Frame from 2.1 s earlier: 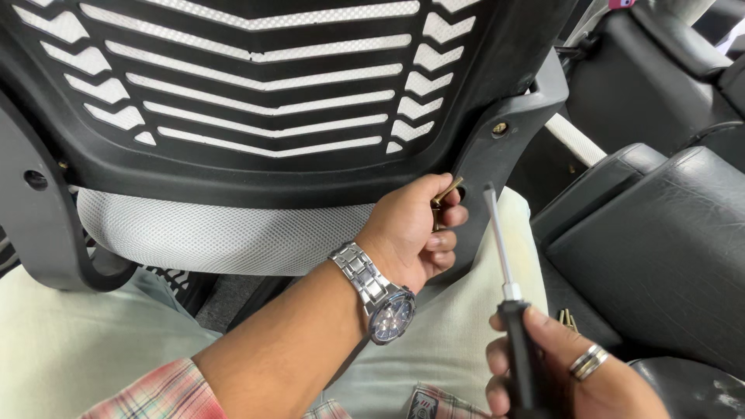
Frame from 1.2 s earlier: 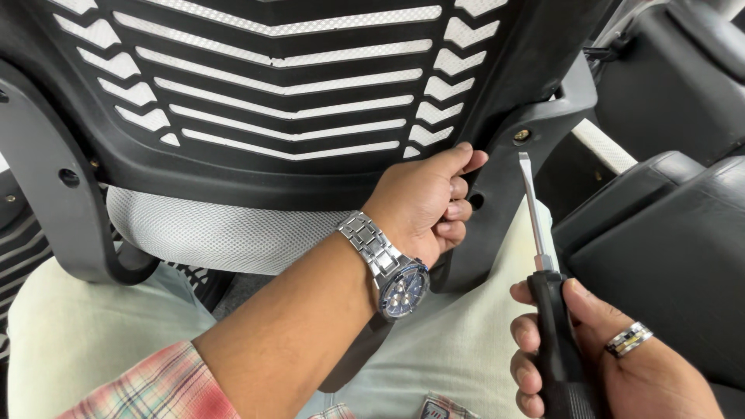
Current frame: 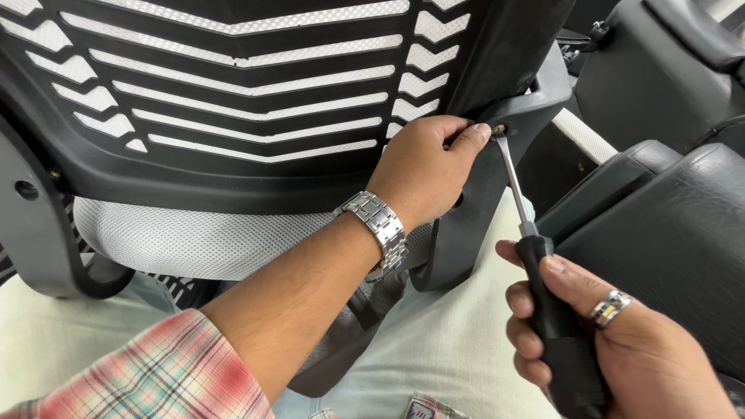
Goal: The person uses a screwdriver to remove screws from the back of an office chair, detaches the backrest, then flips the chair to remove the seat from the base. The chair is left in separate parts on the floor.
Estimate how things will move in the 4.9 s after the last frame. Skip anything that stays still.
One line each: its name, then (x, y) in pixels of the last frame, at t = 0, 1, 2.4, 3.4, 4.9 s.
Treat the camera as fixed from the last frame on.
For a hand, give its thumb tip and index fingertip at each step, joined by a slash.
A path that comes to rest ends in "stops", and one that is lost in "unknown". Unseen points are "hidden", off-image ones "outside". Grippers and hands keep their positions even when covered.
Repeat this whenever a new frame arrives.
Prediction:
left hand: (485, 130)/(481, 146) (493, 134)/(488, 134) (520, 154)/(526, 192) (519, 150)/(533, 188) (516, 149)/(527, 185)
right hand: (556, 263)/(516, 258) (553, 254)/(525, 265) (568, 266)/(505, 259) (555, 256)/(483, 253) (536, 278)/(512, 266)

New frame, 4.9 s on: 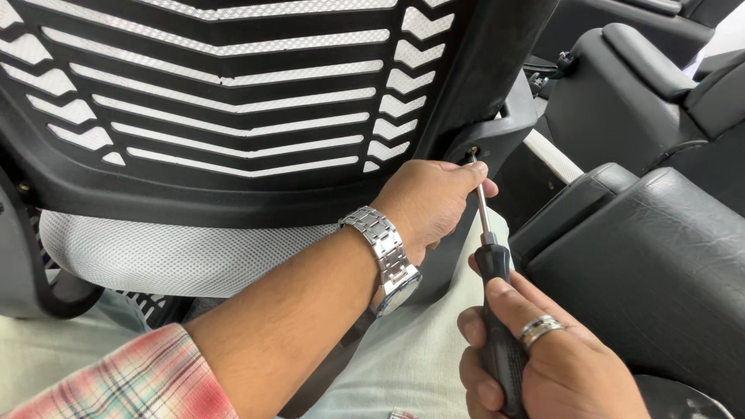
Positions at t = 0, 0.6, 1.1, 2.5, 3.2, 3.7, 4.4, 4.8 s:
right hand: (504, 285)/(483, 275) (504, 283)/(495, 287) (557, 272)/(464, 266) (512, 287)/(478, 285) (517, 263)/(461, 261) (533, 257)/(468, 263) (529, 256)/(472, 269) (516, 265)/(480, 276)

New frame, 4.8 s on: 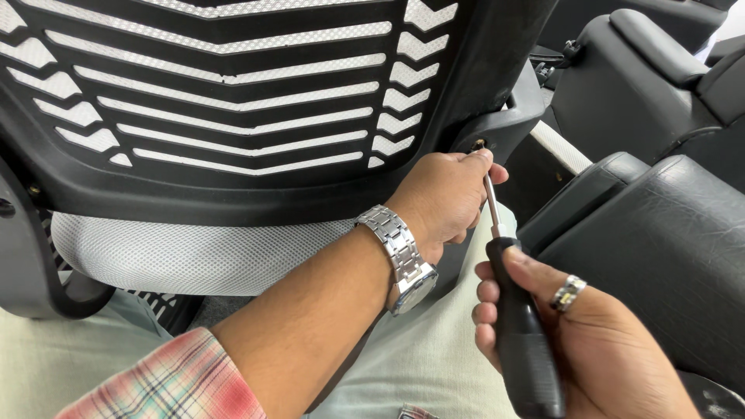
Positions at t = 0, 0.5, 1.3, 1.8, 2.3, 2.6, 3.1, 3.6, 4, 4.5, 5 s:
black-handled flathead screwdriver: (508, 268) (508, 268) (497, 270) (505, 266) (497, 272) (502, 272) (504, 271) (508, 268) (502, 267) (488, 271) (488, 269)
single brass screw: (480, 143) (478, 143) (484, 141) (479, 139) (480, 145) (477, 146) (475, 144) (468, 144) (468, 142) (463, 145) (463, 147)
left hand: (488, 151)/(505, 184) (487, 149)/(503, 182) (485, 149)/(503, 185) (484, 148)/(501, 184) (488, 154)/(498, 195) (484, 156)/(496, 197) (480, 152)/(498, 190) (475, 151)/(494, 181) (473, 150)/(490, 180) (477, 147)/(490, 183) (472, 154)/(482, 194)
right hand: (525, 261)/(488, 273) (534, 256)/(473, 271) (516, 272)/(481, 278) (533, 262)/(470, 273) (503, 264)/(478, 274) (530, 266)/(466, 279) (508, 264)/(485, 278) (548, 259)/(482, 265) (528, 255)/(467, 275) (509, 259)/(466, 288) (506, 251)/(468, 277)

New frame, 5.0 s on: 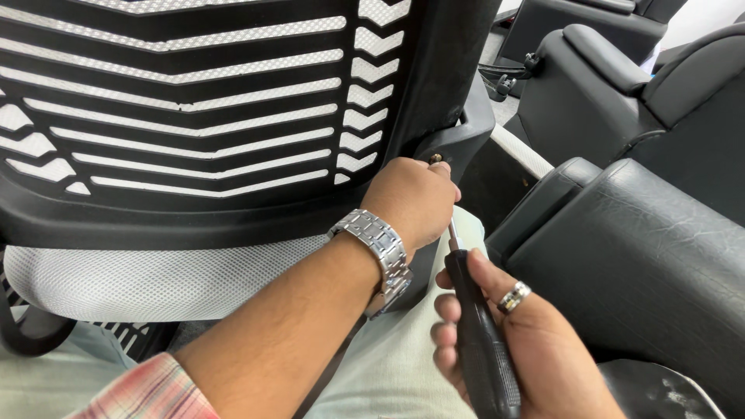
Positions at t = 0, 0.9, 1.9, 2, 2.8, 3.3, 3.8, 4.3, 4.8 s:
single brass screw: (436, 157) (445, 153) (450, 155) (452, 153) (450, 149) (449, 152) (450, 152) (446, 150) (444, 149)
left hand: (447, 164)/(458, 202) (452, 162)/(467, 203) (458, 164)/(474, 206) (457, 168)/(473, 208) (460, 166)/(476, 206) (462, 166)/(477, 209) (458, 161)/(473, 203) (454, 158)/(469, 201) (451, 158)/(468, 200)
right hand: (482, 259)/(446, 285) (478, 268)/(460, 280) (487, 263)/(444, 282) (483, 267)/(447, 286) (494, 260)/(453, 281) (496, 265)/(431, 290) (482, 272)/(447, 282) (478, 276)/(455, 288) (483, 268)/(429, 286)

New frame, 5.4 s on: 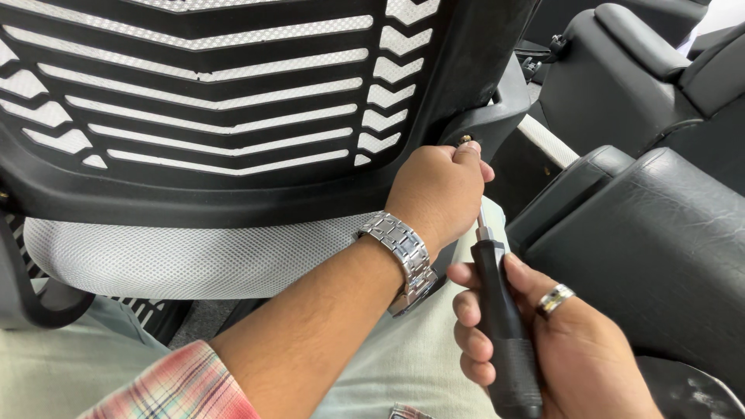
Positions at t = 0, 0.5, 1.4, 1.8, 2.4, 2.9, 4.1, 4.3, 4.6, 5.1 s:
black-handled flathead screwdriver: (492, 270) (497, 272) (499, 267) (491, 274) (491, 273) (490, 272) (473, 278) (477, 278) stops
left hand: (476, 141)/(489, 186) (479, 145)/(492, 189) (472, 142)/(496, 183) (479, 147)/(488, 191) (477, 150)/(491, 194) (475, 144)/(487, 192) (465, 152)/(470, 190) (432, 125)/(441, 161) (453, 105)/(441, 164) (451, 101)/(434, 164)
right hand: (518, 255)/(455, 279) (525, 248)/(466, 267) (515, 250)/(481, 260) (497, 258)/(474, 266) (493, 263)/(470, 275) (496, 260)/(471, 276) (487, 273)/(451, 277) (492, 273)/(456, 276) (487, 269)/(454, 275) (493, 264)/(458, 268)

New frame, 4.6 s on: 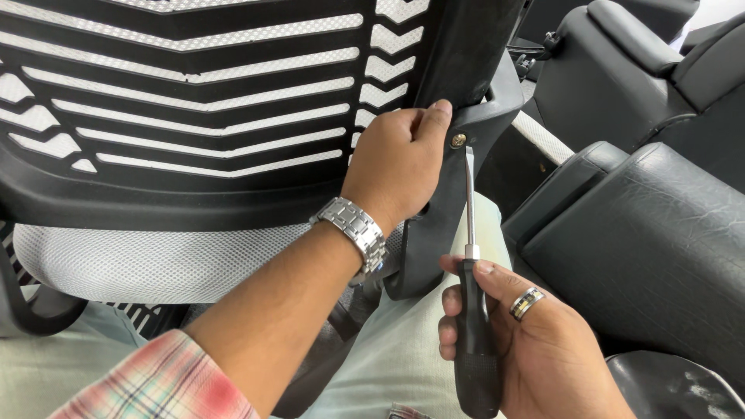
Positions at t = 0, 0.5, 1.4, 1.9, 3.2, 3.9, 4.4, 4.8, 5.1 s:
black-handled flathead screwdriver: (473, 275) (478, 272) (507, 153) (506, 136) (481, 236) (409, 261) (421, 282) (465, 288) (468, 285)
handful of brass screws: hidden hidden hidden hidden (402, 260) (423, 238) (427, 250) (463, 275) (489, 293)
left hand: (447, 103)/(436, 163) (444, 98)/(429, 162) (415, 132)/(443, 159) (415, 126)/(447, 144) (396, 207)/(408, 218) (418, 218)/(446, 210) (420, 214)/(448, 209) (490, 240)/(518, 237) (516, 222)/(520, 254)
right hand: (483, 267)/(450, 273) (489, 262)/(454, 267) (452, 144)/(458, 149) (449, 128)/(452, 142) (453, 228)/(430, 239) (418, 316)/(418, 255) (499, 226)/(454, 209) (506, 244)/(467, 235) (485, 238)/(462, 235)

